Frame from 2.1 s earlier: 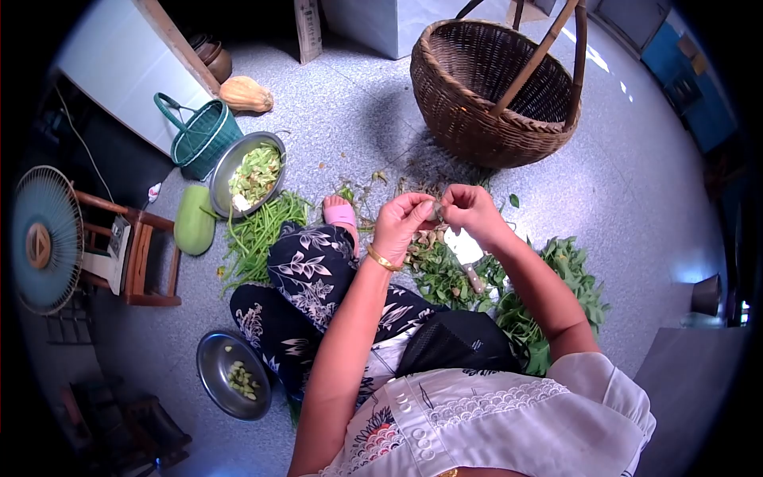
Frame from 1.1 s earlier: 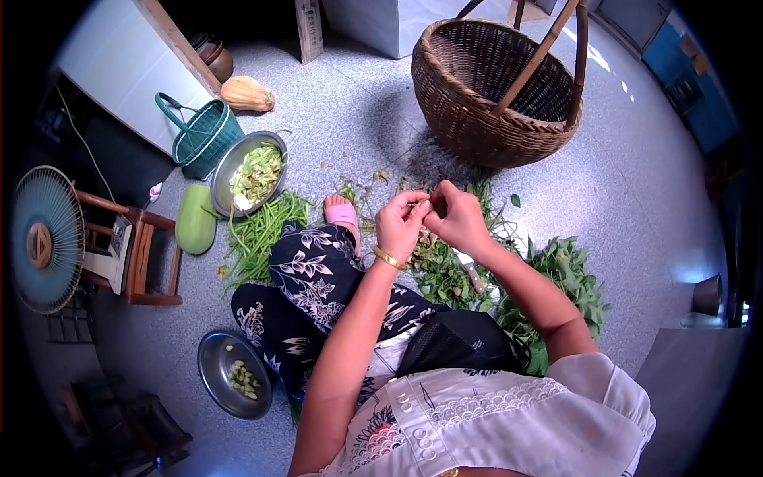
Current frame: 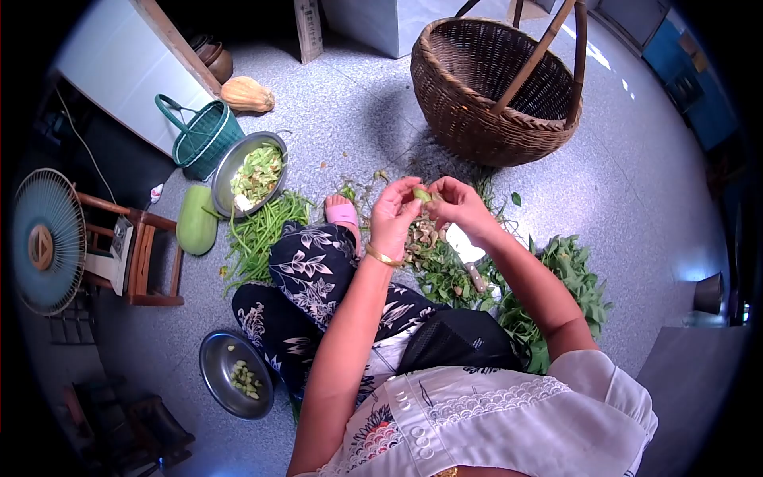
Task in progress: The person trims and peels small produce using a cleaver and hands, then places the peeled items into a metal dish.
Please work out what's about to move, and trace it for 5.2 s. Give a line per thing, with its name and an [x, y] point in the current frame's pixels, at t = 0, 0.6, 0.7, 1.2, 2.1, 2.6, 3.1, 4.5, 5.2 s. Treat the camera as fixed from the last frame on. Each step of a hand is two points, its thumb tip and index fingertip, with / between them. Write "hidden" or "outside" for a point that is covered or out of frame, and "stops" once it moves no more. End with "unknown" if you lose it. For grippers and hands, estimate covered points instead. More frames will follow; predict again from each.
steel cleaver: [467, 253] [467, 253] [467, 253] [467, 253] [467, 253] [458, 254] [455, 263] [474, 213] [411, 219]
small pale green shallot: [422, 196] [416, 196] [411, 196] [184, 303] [238, 346] hidden hidden hidden hidden
left hand: [421, 200]/[416, 180] [415, 198]/[418, 181] [409, 196]/[410, 179] [175, 310]/[171, 297] [208, 364]/[200, 365] [354, 206]/[358, 197] [432, 232]/[423, 223] [389, 194]/[388, 184] [400, 202]/[400, 188]
right hand: [431, 202]/[432, 199] [434, 202]/[439, 196] [435, 199]/[440, 193] [460, 217]/[458, 209] [438, 243]/[440, 234] [430, 208]/[435, 220] [429, 204]/[413, 224] [472, 237]/[476, 232] [440, 214]/[427, 197]

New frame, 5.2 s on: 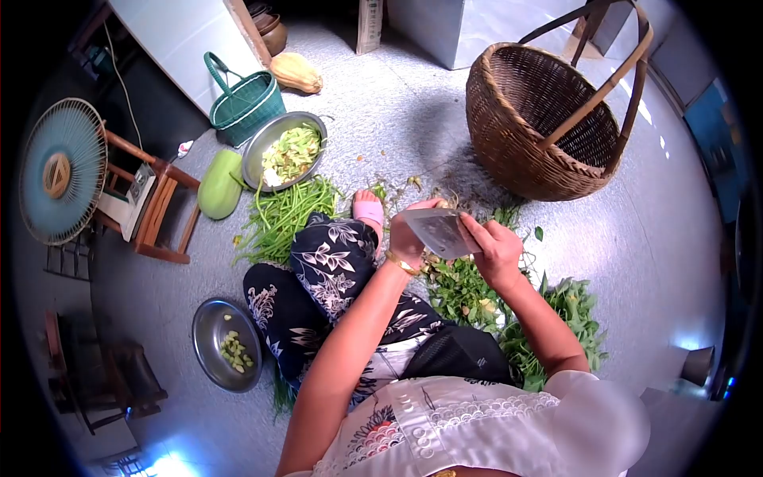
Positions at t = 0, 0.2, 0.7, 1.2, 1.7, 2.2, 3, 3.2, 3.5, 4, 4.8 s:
steel cleaver: [444, 233] [442, 234] [448, 242] [478, 224] [478, 221] [463, 228] [465, 213] [471, 239] [474, 260] [475, 262] [481, 267]
left hand: [438, 214]/[440, 200] [437, 217]/[439, 205] [441, 219]/[448, 213] [446, 218]/[447, 199] [444, 219]/[437, 193] [422, 207]/[418, 203] [439, 215]/[441, 210] [429, 207]/[437, 199] [432, 212]/[440, 200] [436, 218]/[439, 201] [431, 213]/[440, 203]
right hand: [474, 235]/[466, 216] [476, 237]/[467, 217] [479, 239]/[473, 222] [486, 242]/[489, 244] [486, 241]/[486, 244] [478, 245]/[477, 223] [479, 242]/[480, 234] [484, 259]/[488, 249] [479, 266]/[482, 260] [454, 221]/[454, 207] [457, 217]/[454, 211]

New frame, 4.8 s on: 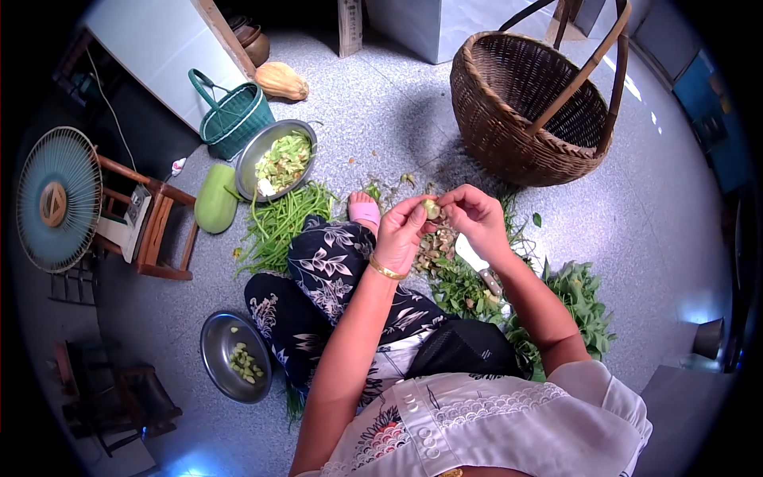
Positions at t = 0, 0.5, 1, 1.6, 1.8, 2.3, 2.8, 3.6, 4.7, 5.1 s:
plump pale green shallot: [430, 207] [431, 209] [431, 209] [431, 206] [433, 208] [441, 217] [455, 230] [443, 214] [443, 219] [446, 221]
left hand: [422, 209]/[430, 198] [421, 207]/[425, 200] [420, 206]/[425, 200] [424, 209]/[427, 196] [437, 216]/[430, 198] [445, 226]/[437, 209] [458, 237]/[453, 224] [440, 216]/[442, 204] [441, 223]/[439, 211] [442, 225]/[443, 212]
right hand: [448, 211]/[444, 205] [449, 209]/[451, 204] [443, 211]/[449, 209] [445, 208]/[447, 201] [445, 209]/[447, 203] [454, 216]/[454, 215] [468, 230]/[470, 232] [467, 214]/[463, 213] [456, 222]/[458, 220] [459, 221]/[463, 222]

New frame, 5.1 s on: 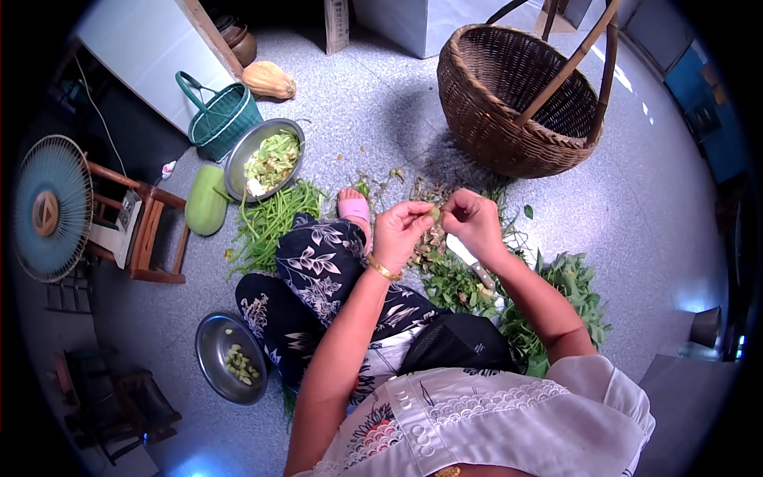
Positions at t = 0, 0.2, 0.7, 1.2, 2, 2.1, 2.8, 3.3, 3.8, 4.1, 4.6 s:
plump pale green shallot: [434, 215] [427, 209] [426, 206] [427, 209] [430, 211] [432, 209] [422, 206] [418, 207] [421, 208] [422, 210] [426, 213]
left hand: [430, 219]/[430, 206] [421, 210]/[428, 200] [427, 217]/[425, 198] [428, 219]/[425, 200] [429, 220]/[429, 201] [432, 216]/[433, 198] [421, 208]/[425, 199] [410, 205]/[410, 196] [412, 207]/[412, 201] [416, 211]/[414, 205] [420, 212]/[421, 208]
right hand: [447, 214]/[451, 216] [443, 209]/[447, 209] [439, 209]/[440, 203] [441, 212]/[441, 207] [444, 207]/[448, 211] [446, 208]/[449, 210] [438, 208]/[442, 212] [444, 209]/[442, 199] [430, 214]/[428, 202] [429, 219]/[429, 208] [434, 215]/[437, 211]

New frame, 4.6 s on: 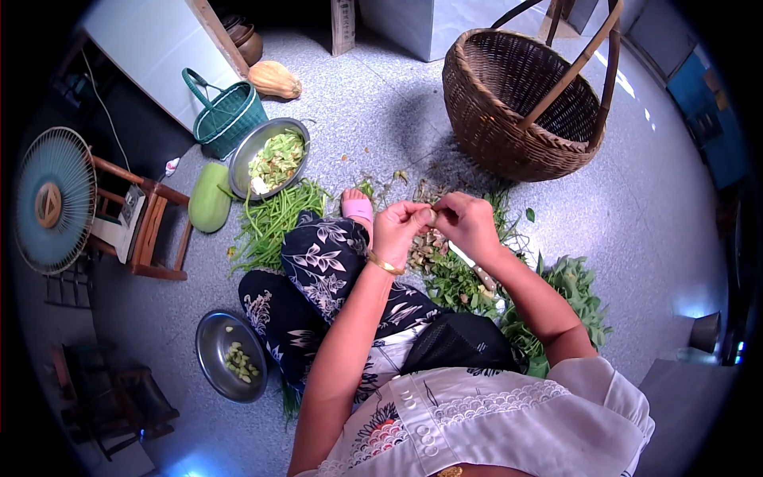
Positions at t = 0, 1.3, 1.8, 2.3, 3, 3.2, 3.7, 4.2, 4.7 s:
steel cleaver: [467, 258] [467, 258] [467, 258] [471, 247] [480, 240] [484, 228] [431, 235] [426, 241] [424, 238]
plump pale green shallot: [432, 212] [426, 204] [425, 209] [413, 202] [423, 199] [421, 199] [427, 203] stops
left hand: [426, 212]/[426, 208] [418, 206]/[424, 192] [416, 204]/[420, 196] [404, 199]/[410, 192] [422, 208]/[420, 188] [420, 208]/[416, 190] [414, 207]/[421, 194] [413, 206]/[420, 191] [403, 197]/[421, 195]
right hand: [440, 214]/[443, 211] [439, 207]/[441, 197] [441, 212]/[440, 198] [477, 272]/[481, 263] [478, 255]/[485, 245] [480, 242]/[481, 218] [455, 242]/[451, 215] stops

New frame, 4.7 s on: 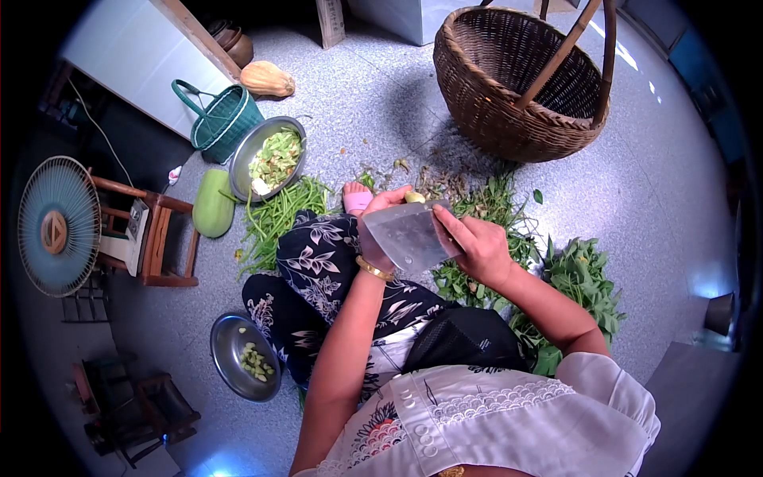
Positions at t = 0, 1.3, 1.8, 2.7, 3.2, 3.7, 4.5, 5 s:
steel cleaver: [412, 236] [413, 218] [406, 233] [407, 229] [414, 213] [456, 206] [455, 216] [453, 231]
left hand: [389, 193]/[407, 190] [405, 205]/[404, 188] [399, 195]/[416, 193] [389, 195]/[402, 185] [401, 206]/[403, 189] [403, 205]/[407, 188] [409, 203]/[405, 189] [403, 201]/[406, 184]
right hand: [447, 235]/[439, 212] [450, 228]/[442, 199] [449, 237]/[435, 210] [445, 235]/[436, 207] [449, 225]/[441, 197] [478, 225]/[477, 212] [423, 200]/[423, 191] [428, 193]/[434, 192]

